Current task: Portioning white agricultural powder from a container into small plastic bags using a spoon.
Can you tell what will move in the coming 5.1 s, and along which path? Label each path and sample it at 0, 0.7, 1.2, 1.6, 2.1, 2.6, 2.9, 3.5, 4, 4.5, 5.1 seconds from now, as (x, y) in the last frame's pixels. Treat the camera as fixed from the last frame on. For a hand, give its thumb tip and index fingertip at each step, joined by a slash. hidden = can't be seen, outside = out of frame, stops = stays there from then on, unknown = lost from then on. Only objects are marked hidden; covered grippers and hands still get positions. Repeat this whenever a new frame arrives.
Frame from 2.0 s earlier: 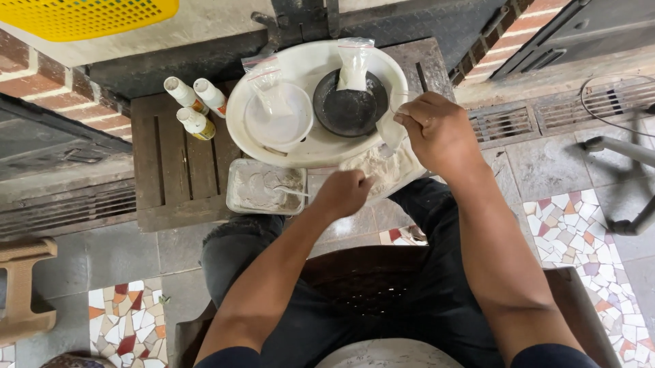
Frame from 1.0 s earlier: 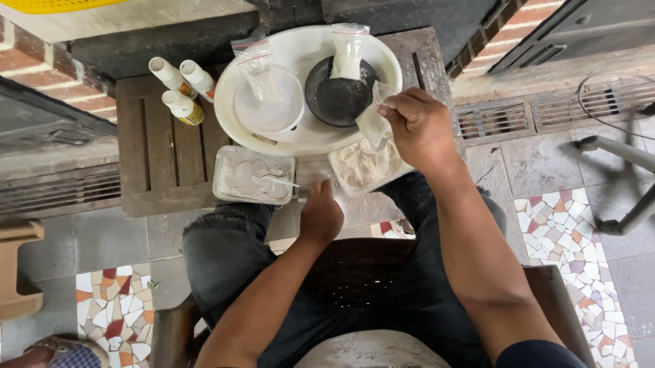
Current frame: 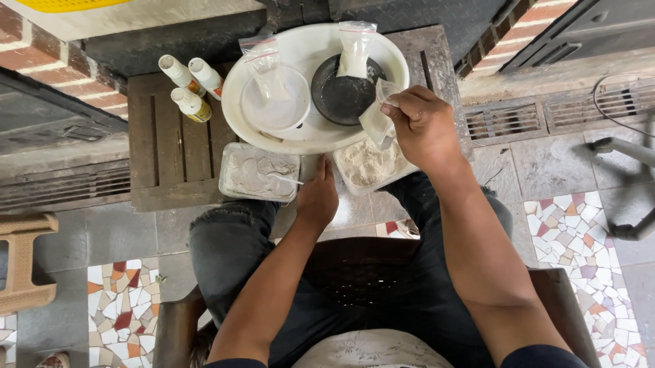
small clear zip bag of white powder: (377, 119) (375, 118) (372, 120) (349, 143) (340, 139) (334, 133) (344, 169) (383, 217) stops
metal spoon: (389, 140) (388, 141) (390, 139) (391, 137) (394, 135) (398, 133) (387, 134) (387, 155) (363, 155) (384, 151) (394, 164)
left hand: (327, 191)/(328, 163) (330, 193)/(326, 168) (348, 155)/(346, 149) (376, 166)/(354, 119) (360, 155)/(350, 117) (359, 151)/(342, 109) (360, 192)/(356, 157) (386, 236)/(386, 208) (385, 236)/(384, 210) stops
right hand: (382, 104)/(387, 106) (379, 106)/(385, 106) (378, 110)/(380, 111) (352, 137)/(354, 137) (410, 98)/(417, 90) (414, 122)/(421, 117) (402, 118)/(400, 124) (393, 158)/(388, 156) (373, 161)/(373, 159) (402, 150)/(396, 154) (412, 156)/(403, 161)

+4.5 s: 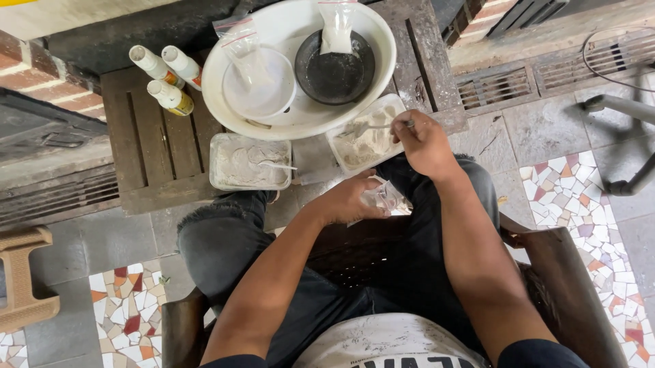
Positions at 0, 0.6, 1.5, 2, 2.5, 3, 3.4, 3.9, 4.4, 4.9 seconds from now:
small clear zip bag of white powder: (381, 195) (384, 196) (383, 194) (383, 196) (385, 198) (384, 196) (384, 197) (386, 198) (363, 168) (341, 134)
metal spoon: (379, 127) (390, 140) (380, 134) (369, 128) (380, 120) (411, 106) (394, 116) (399, 124) (436, 100) (408, 92)
left hand: (388, 216)/(385, 191) (390, 216)/(387, 192) (390, 214)/(387, 190) (392, 216)/(389, 191) (389, 217)/(386, 192) (390, 215)/(387, 192) (391, 215)/(388, 191) (390, 217)/(387, 190) (377, 187)/(377, 157) (359, 157)/(348, 116)
right hand: (397, 124)/(391, 129) (408, 130)/(399, 136) (400, 118)/(390, 125) (389, 117)/(380, 122) (397, 114)/(390, 121) (409, 110)/(409, 114) (395, 120)/(397, 117) (402, 126)/(404, 125) (456, 96)/(452, 94) (439, 71)/(422, 85)

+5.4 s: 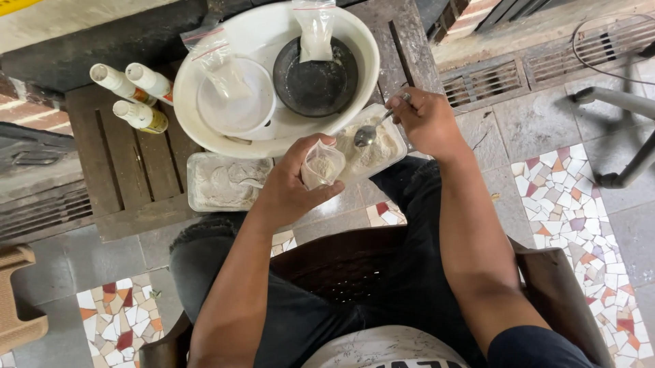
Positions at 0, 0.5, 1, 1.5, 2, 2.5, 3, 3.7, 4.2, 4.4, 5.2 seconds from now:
small clear zip bag of white powder: (322, 167) (323, 168) (320, 169) (323, 169) (327, 164) (336, 166) (329, 160) (311, 154) stops
metal spoon: (381, 122) (384, 117) (378, 117) (380, 116) (411, 107) (399, 127) (379, 135) (364, 124) (375, 119) (376, 119) (382, 115)
left hand: (338, 190)/(327, 141) (341, 193)/(330, 140) (337, 189)/(327, 148) (340, 188)/(330, 149) (341, 181)/(329, 144) (353, 185)/(340, 145) (347, 176)/(330, 139) (334, 167)/(310, 130) stops
right hand: (395, 100)/(396, 119) (400, 98)/(401, 117) (391, 99)/(394, 118) (399, 96)/(394, 112) (455, 75)/(434, 90) (450, 84)/(425, 107) (421, 124)/(412, 136) (380, 105)/(378, 119) (389, 102)/(390, 119) (392, 102)/(391, 119) (399, 99)/(401, 113)

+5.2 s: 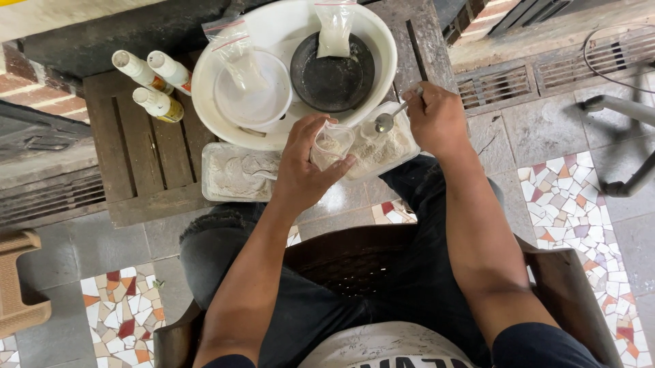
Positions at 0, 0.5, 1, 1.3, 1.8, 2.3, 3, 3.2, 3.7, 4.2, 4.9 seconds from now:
small clear zip bag of white powder: (332, 145) (330, 145) (331, 145) (332, 146) (335, 148) (357, 161) (349, 152) (341, 145) stops
metal spoon: (397, 110) (401, 110) (399, 112) (397, 113) (401, 110) (440, 106) (406, 128) (433, 107) (408, 112) (403, 109) (425, 103)
left hand: (351, 160)/(332, 123) (353, 162)/(330, 123) (351, 161)/(330, 125) (351, 162)/(332, 126) (354, 164)/(334, 127) (374, 177)/(358, 137) (365, 170)/(347, 131) (355, 158)/(333, 123) (360, 158)/(340, 122) (361, 159)/(341, 124) (364, 163)/(344, 126)
right hand: (414, 95)/(416, 109) (426, 96)/(421, 105) (422, 94)/(412, 104) (422, 96)/(412, 105) (432, 92)/(419, 100) (489, 68)/(474, 90) (440, 113)/(428, 128) (474, 77)/(455, 92) (435, 93)/(433, 106) (425, 90)/(417, 101) (464, 82)/(447, 90)

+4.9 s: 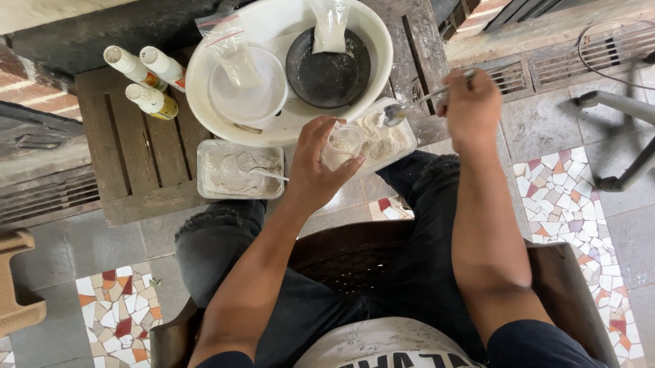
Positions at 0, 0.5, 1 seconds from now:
metal spoon: (422, 99) (405, 122) (394, 133)
right hand: (461, 78)/(444, 86) (446, 95)/(432, 112) (431, 134)/(427, 130)

